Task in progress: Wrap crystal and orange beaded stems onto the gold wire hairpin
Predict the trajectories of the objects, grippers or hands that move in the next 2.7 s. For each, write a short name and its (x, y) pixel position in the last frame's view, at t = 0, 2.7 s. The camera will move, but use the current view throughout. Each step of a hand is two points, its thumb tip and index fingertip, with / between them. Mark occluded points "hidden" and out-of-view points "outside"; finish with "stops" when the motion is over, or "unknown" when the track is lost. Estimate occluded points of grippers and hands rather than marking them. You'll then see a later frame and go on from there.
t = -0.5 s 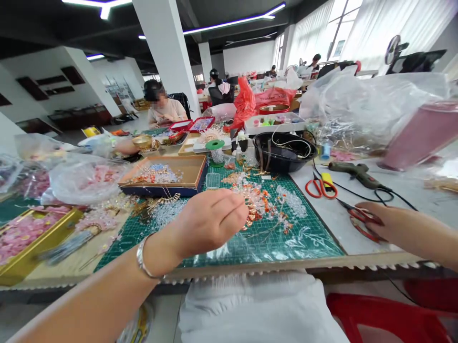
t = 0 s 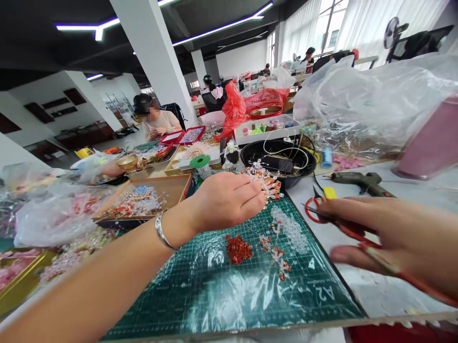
gold hairpin with crystal and orange beads: (263, 183) outside
left hand: (262, 200)/(260, 199) outside

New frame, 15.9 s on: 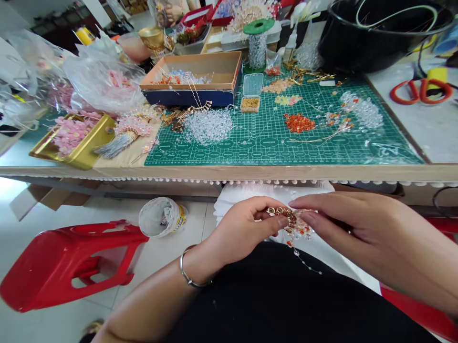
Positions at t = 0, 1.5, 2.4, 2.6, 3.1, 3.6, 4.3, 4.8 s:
gold hairpin with crystal and orange beads: (291, 221) (325, 232) (328, 219) (323, 216) (336, 216) (327, 156) (308, 147) (312, 145)
left hand: (296, 221)/(294, 219) (333, 207)/(336, 220) (315, 238)/(311, 244) (305, 207)/(305, 190) (332, 212)/(332, 216) (308, 159)/(311, 174) (290, 155)/(294, 163) (288, 162)/(297, 157)

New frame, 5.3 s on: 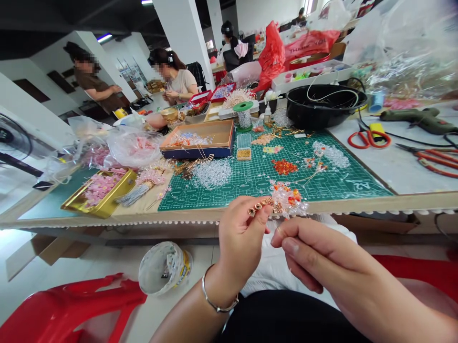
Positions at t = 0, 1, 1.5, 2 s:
gold hairpin with crystal and orange beads: (279, 201) (290, 203) (287, 200) (289, 197)
left hand: (268, 206)/(274, 214) (275, 222)/(288, 204) (281, 204)/(291, 206) (276, 202)/(286, 195)

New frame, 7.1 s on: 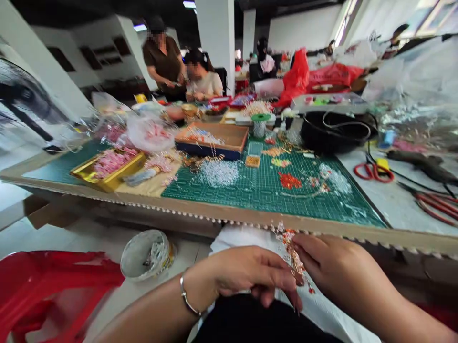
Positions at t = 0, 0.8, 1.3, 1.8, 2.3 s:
gold hairpin with crystal and orange beads: (293, 255) (288, 238) (278, 212) (289, 225) (287, 220)
left hand: (304, 291)/(305, 302) (289, 246)/(276, 259) (263, 210)/(265, 225) (284, 229)/(276, 245) (280, 229)/(273, 247)
right hand: (301, 254)/(296, 254) (303, 248)/(300, 258) (309, 281)/(305, 287) (288, 258)/(305, 296) (310, 234)/(300, 233)

